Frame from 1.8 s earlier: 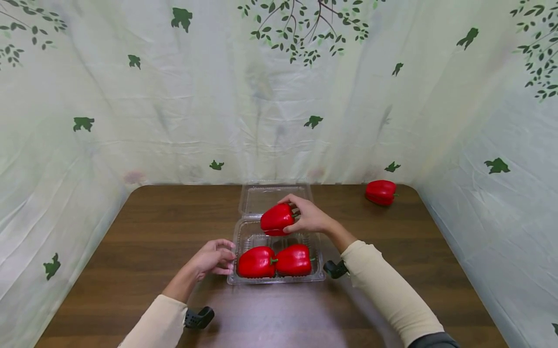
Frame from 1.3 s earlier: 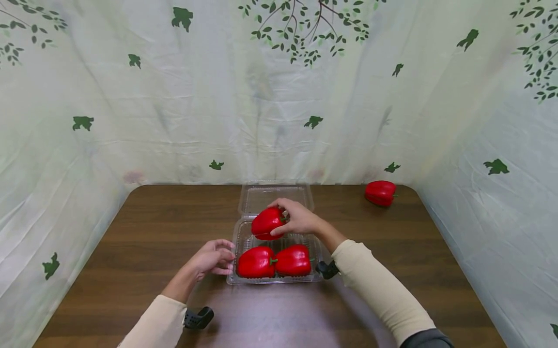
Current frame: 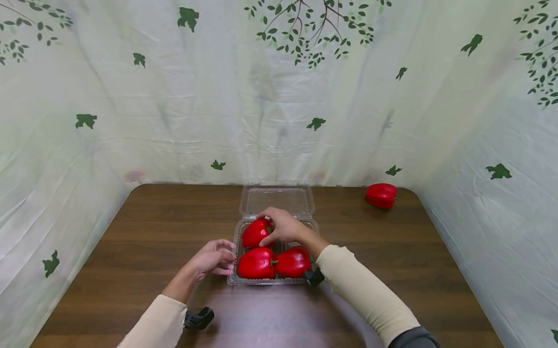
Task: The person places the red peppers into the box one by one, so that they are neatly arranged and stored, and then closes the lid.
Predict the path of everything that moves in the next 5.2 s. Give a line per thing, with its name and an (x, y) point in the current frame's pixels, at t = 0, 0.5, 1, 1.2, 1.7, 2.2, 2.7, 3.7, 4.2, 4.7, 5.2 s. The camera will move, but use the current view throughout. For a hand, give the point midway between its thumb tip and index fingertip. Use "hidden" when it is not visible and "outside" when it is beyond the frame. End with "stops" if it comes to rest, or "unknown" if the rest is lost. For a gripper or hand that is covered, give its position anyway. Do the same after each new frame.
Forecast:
right hand: (250, 230) (254, 231) (256, 233) (257, 233) (258, 234) (259, 234) (260, 234) (317, 191) (365, 187) (376, 192) (378, 194)

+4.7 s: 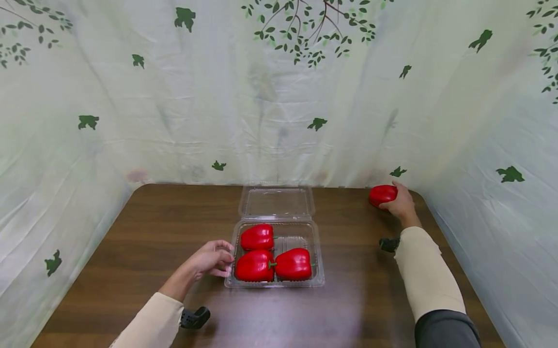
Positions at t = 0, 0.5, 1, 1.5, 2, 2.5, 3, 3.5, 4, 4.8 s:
red bell pepper: (384, 196) (384, 197) (383, 199) (374, 201) (360, 201) (343, 205) (320, 216) (306, 224) (297, 228) (293, 233)
right hand: (380, 194) (382, 196) (380, 198) (371, 198) (358, 199) (342, 202) (319, 213) (304, 220) (295, 224) (287, 229)

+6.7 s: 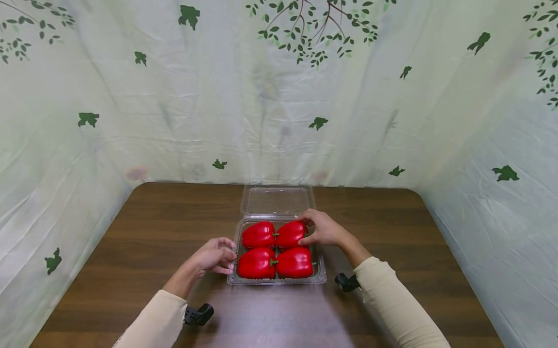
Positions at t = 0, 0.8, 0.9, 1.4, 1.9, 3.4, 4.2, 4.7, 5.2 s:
right hand: (288, 232) (289, 232) (289, 231) (304, 206) (309, 196) stops

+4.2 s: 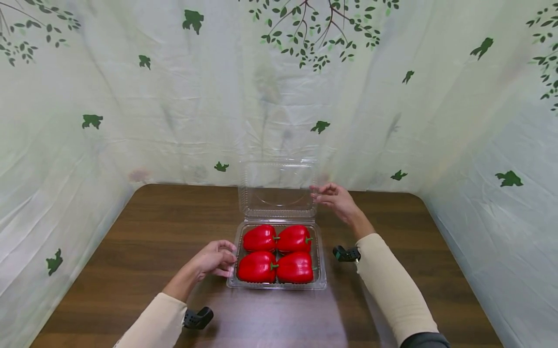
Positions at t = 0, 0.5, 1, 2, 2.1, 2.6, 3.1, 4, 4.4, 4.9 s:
clear plastic box with hinged lid: (277, 232) (277, 233) (277, 237) (276, 247) (276, 248) (276, 251) stops
right hand: (311, 195) (308, 192) (309, 197) (309, 223) (309, 225) (303, 242) (301, 250) stops

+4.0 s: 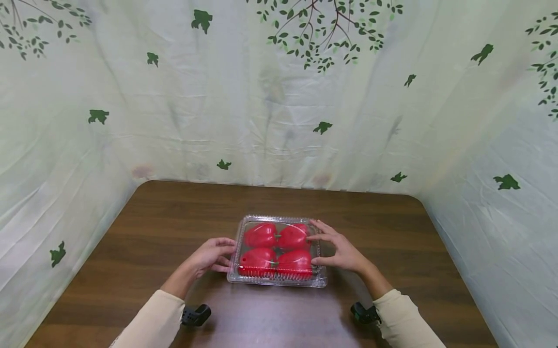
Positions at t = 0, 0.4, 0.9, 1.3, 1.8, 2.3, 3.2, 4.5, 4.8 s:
left hand: (229, 247) (229, 248) (229, 248) (229, 249) (228, 249) (229, 249) (229, 248) (227, 280) (228, 281)
right hand: (301, 250) (300, 251) (301, 249) (311, 238) (315, 260) (313, 278) (313, 283) stops

